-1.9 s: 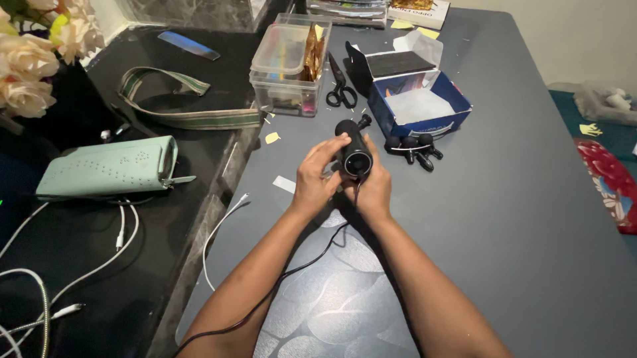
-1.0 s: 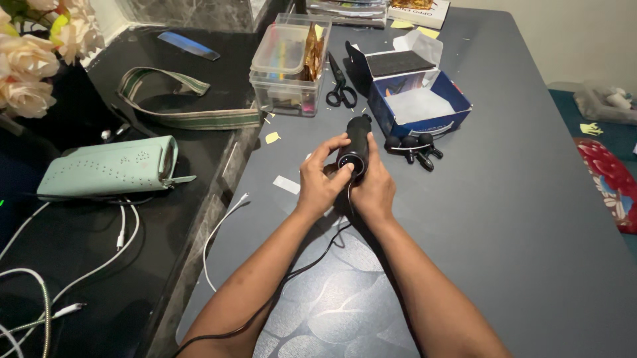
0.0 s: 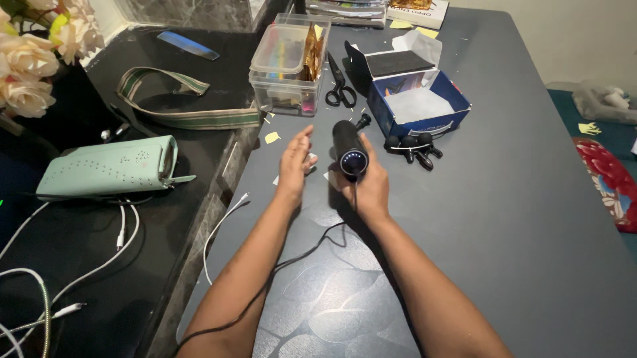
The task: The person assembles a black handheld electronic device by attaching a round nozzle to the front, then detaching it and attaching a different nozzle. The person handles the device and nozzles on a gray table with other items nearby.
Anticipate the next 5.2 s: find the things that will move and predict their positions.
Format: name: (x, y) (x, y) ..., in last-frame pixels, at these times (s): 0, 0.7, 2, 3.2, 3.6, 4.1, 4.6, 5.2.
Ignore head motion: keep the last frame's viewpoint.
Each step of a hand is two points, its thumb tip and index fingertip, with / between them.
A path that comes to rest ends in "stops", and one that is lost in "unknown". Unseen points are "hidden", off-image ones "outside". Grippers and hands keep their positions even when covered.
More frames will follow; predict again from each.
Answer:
black corded massage gun: (351, 153) (365, 158) (365, 167) (377, 155) (373, 157) (368, 160) (370, 158) (373, 157)
round black ball nozzle: (344, 129) (319, 168) (312, 187) (326, 153) (324, 157) (319, 165) (322, 162) (327, 159)
left hand: (304, 138)/(312, 128) (325, 150)/(325, 159) (320, 167)/(329, 192) (337, 168)/(331, 136) (334, 157)/(323, 142) (308, 139)/(320, 152) (330, 153)/(327, 150) (339, 164)/(330, 140)
right hand: (334, 172)/(363, 134) (363, 177)/(358, 179) (372, 191)/(361, 184) (382, 166)/(369, 170) (377, 171)/(368, 181) (372, 177)/(364, 174) (373, 178)/(366, 175) (377, 173)/(368, 173)

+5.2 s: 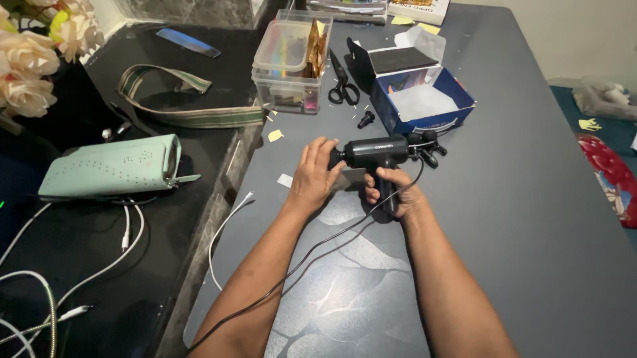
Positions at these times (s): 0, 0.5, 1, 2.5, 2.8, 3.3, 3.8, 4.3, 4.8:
round black ball nozzle: (331, 157) (326, 162) (325, 156) (330, 166) (324, 156) (326, 171) (333, 151) (321, 168) (327, 157)
left hand: (344, 163)/(335, 138) (319, 143)/(319, 151) (335, 149)/(326, 151) (326, 144)/(325, 158) (330, 144)/(328, 144) (327, 147)/(326, 167) (335, 174)/(343, 145) (325, 186)/(322, 169) (333, 172)/(335, 141)
right hand: (382, 171)/(372, 171) (373, 174)/(368, 177) (374, 179)/(368, 181) (376, 178)/(369, 181) (377, 174)/(370, 176) (381, 184)/(366, 176) (387, 170)/(376, 175) (376, 186)/(362, 177) (381, 173)/(373, 179)

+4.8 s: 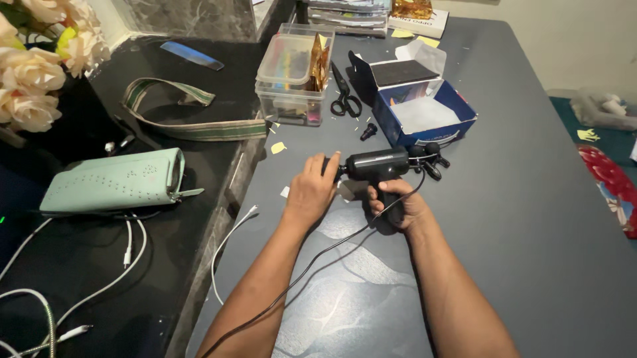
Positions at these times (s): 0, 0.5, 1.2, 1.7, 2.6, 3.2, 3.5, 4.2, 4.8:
black corded massage gun: (378, 168) (366, 178) (379, 167) (383, 164) (385, 165) (368, 182) (386, 164) (375, 172) (381, 170)
round black ball nozzle: (329, 169) (315, 197) (331, 171) (339, 164) (336, 164) (317, 206) (338, 161) (327, 184) (334, 178)
left hand: (336, 184)/(338, 153) (328, 202)/(325, 202) (340, 171)/(331, 156) (347, 177)/(340, 150) (338, 185)/(333, 150) (336, 206)/(333, 209) (346, 187)/(345, 162) (337, 174)/(335, 180) (338, 161)/(331, 172)
right hand: (383, 184)/(375, 191) (374, 203)/(365, 200) (385, 186)/(376, 190) (387, 181)/(378, 186) (391, 183)/(379, 186) (382, 208)/(368, 205) (391, 176)/(380, 185) (383, 194)/(372, 190) (387, 195)/(374, 190)

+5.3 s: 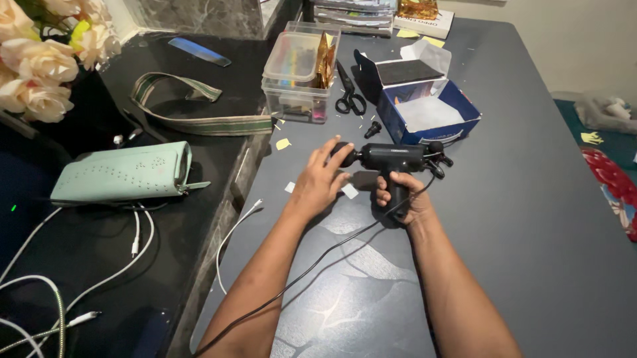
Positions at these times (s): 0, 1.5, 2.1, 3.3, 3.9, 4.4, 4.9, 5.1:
black corded massage gun: (393, 161) (378, 173) (383, 166) (382, 165) (385, 163) (379, 165) (366, 163) (366, 170)
round black ball nozzle: (342, 154) (333, 183) (341, 172) (336, 170) (339, 166) (329, 174) (321, 162) (320, 179)
left hand: (346, 178)/(348, 148) (337, 206)/(341, 189) (354, 182)/(347, 152) (331, 149)/(325, 155) (349, 164)/(344, 155) (333, 151)/(336, 170) (328, 159)/(324, 153) (324, 155)/(326, 177)
right hand: (395, 173)/(384, 183) (386, 198)/(376, 191) (393, 178)/(378, 184) (390, 178)/(377, 181) (391, 186)/(379, 189) (384, 192)/(373, 188) (373, 175)/(361, 187) (368, 193)/(361, 193)

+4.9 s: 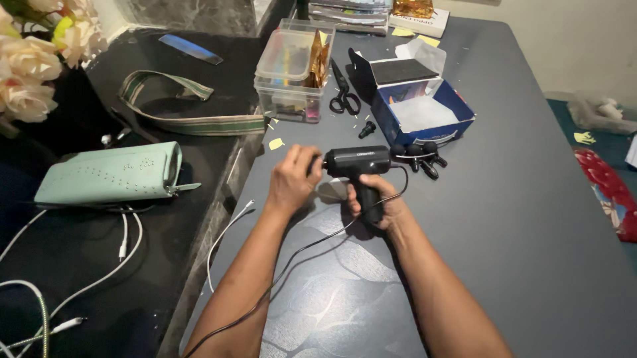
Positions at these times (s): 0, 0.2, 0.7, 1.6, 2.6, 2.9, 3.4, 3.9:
black corded massage gun: (358, 165) (358, 172) (375, 164) (369, 166) (369, 166) (361, 171) (372, 165) (368, 166)
round black ball nozzle: (313, 164) (312, 181) (327, 159) (324, 167) (323, 165) (314, 183) (324, 166) (319, 170)
left hand: (320, 160)/(316, 154) (316, 157)/(319, 178) (331, 169)/(323, 142) (338, 174)/(329, 157) (330, 164)/(321, 159) (315, 158)/(318, 184) (338, 170)/(321, 154) (312, 151)/(315, 171)
right hand: (365, 177)/(353, 189) (360, 195)/(353, 195) (379, 175)/(367, 190) (374, 180)/(363, 190) (372, 182)/(364, 191) (367, 190)/(358, 185) (378, 175)/(368, 190) (370, 180)/(363, 189)

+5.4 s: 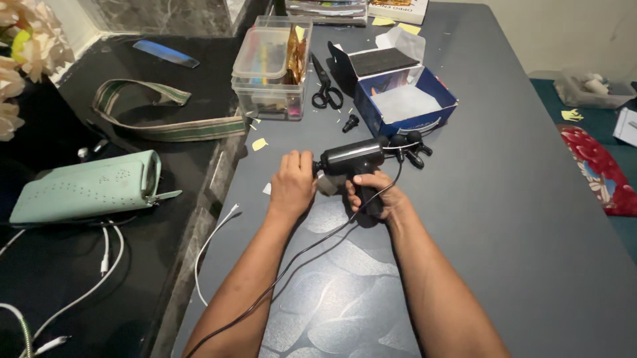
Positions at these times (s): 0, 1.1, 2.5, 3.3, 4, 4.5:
round black ball nozzle: (313, 167) (311, 167) (305, 172) (302, 162) (312, 164) (312, 180)
left hand: (317, 175)/(311, 154) (314, 177)/(309, 157) (310, 181)/(301, 165) (318, 171)/(303, 151) (325, 171)/(313, 150) (321, 158)/(318, 181)
right hand: (357, 179)/(353, 182) (353, 182)/(348, 183) (344, 188)/(342, 189) (356, 177)/(350, 179) (372, 164)/(370, 149) (374, 162)/(366, 154)

